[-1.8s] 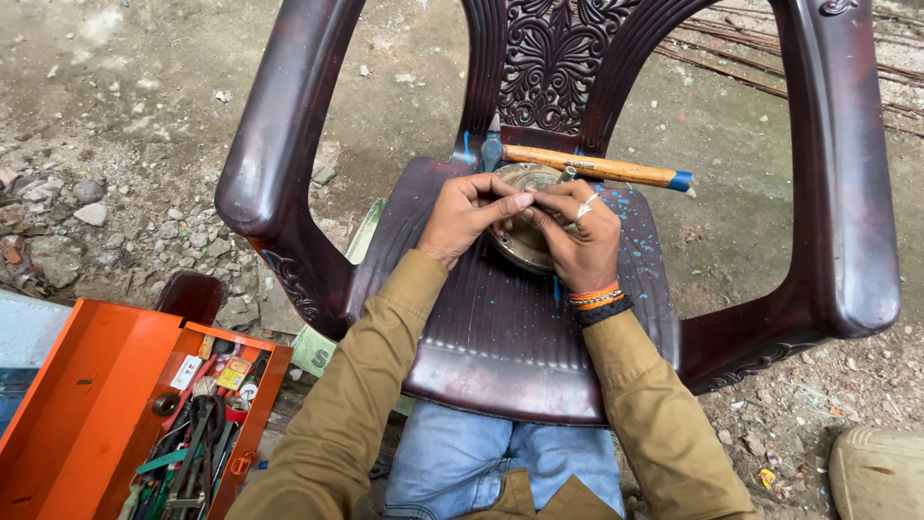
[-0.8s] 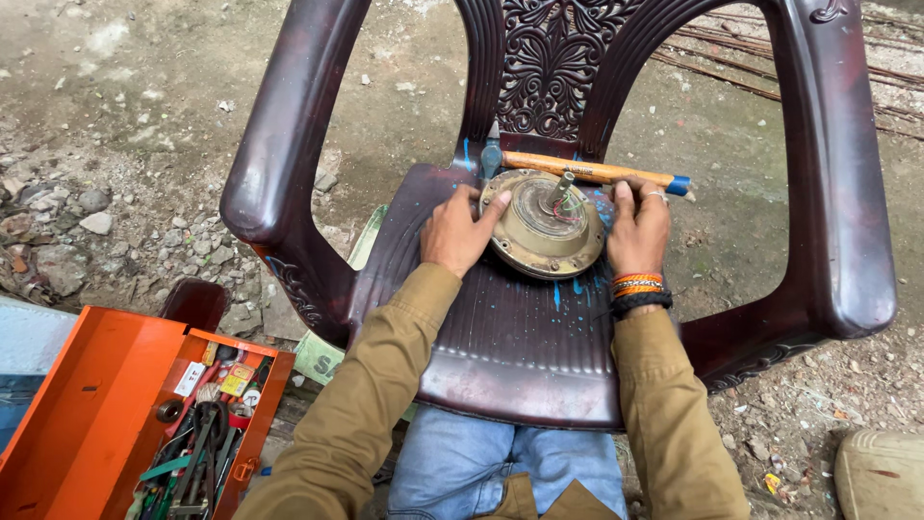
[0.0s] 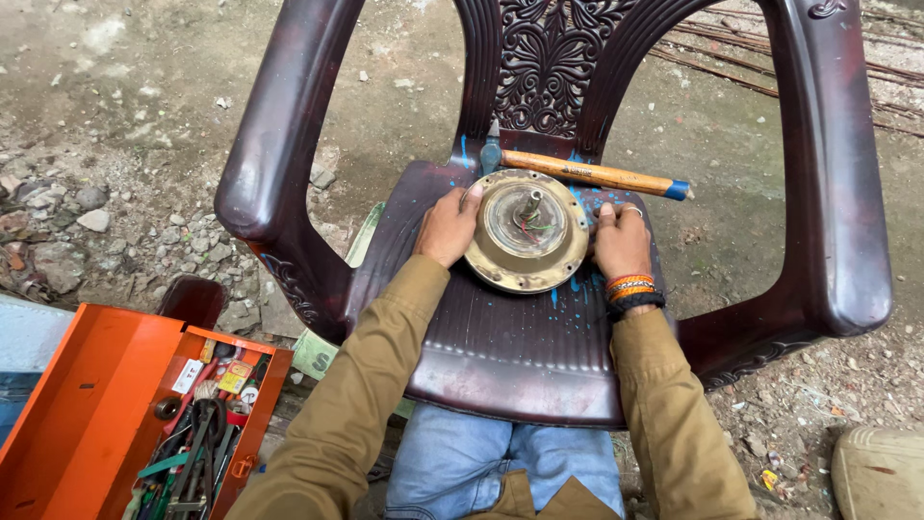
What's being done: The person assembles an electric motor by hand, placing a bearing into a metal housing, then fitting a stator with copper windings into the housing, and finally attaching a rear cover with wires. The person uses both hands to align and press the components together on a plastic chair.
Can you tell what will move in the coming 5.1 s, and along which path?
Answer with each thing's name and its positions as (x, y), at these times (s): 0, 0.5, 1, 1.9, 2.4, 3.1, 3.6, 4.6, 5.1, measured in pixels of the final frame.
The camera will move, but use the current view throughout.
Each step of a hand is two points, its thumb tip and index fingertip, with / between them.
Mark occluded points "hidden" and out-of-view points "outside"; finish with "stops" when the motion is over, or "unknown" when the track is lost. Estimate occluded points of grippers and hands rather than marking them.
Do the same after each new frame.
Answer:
right hand: (607, 206)/(608, 216) (600, 221)/(598, 235) (597, 199)/(596, 199) (574, 191)/(566, 187) (567, 194)/(580, 189) (570, 195)/(579, 195) (570, 192)/(576, 189) (572, 188)/(576, 181) (564, 189)/(583, 194)

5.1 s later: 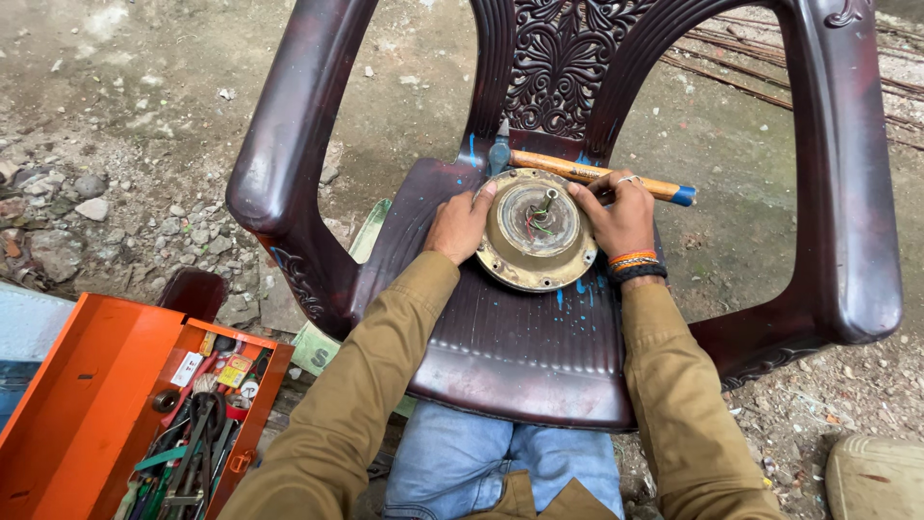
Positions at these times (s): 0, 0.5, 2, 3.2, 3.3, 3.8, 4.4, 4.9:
left hand: (490, 184)/(480, 206) (490, 184)/(480, 206) (489, 184)/(478, 207) (489, 185)/(479, 207) (489, 185)/(478, 208) (488, 185)/(479, 207) (488, 186)/(477, 206) (514, 166)/(482, 184)

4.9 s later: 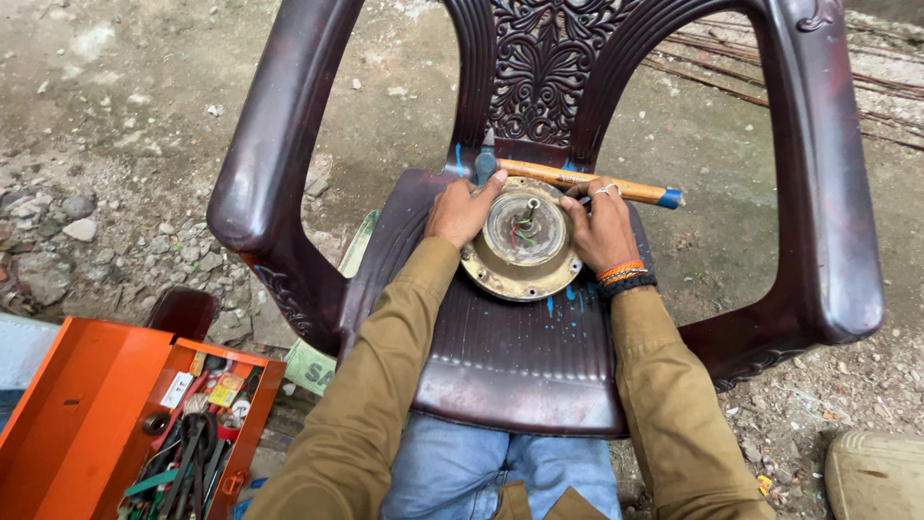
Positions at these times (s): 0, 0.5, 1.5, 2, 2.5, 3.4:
left hand: (503, 175)/(472, 193) (494, 184)/(478, 205) (505, 181)/(487, 200) (496, 179)/(489, 193) (489, 177)/(486, 186) (485, 180)/(489, 175)
right hand: (566, 201)/(575, 200) (585, 203)/(588, 203) (586, 211)/(578, 206) (593, 231)/(579, 235) (588, 231)/(581, 231) (581, 214)/(562, 236)

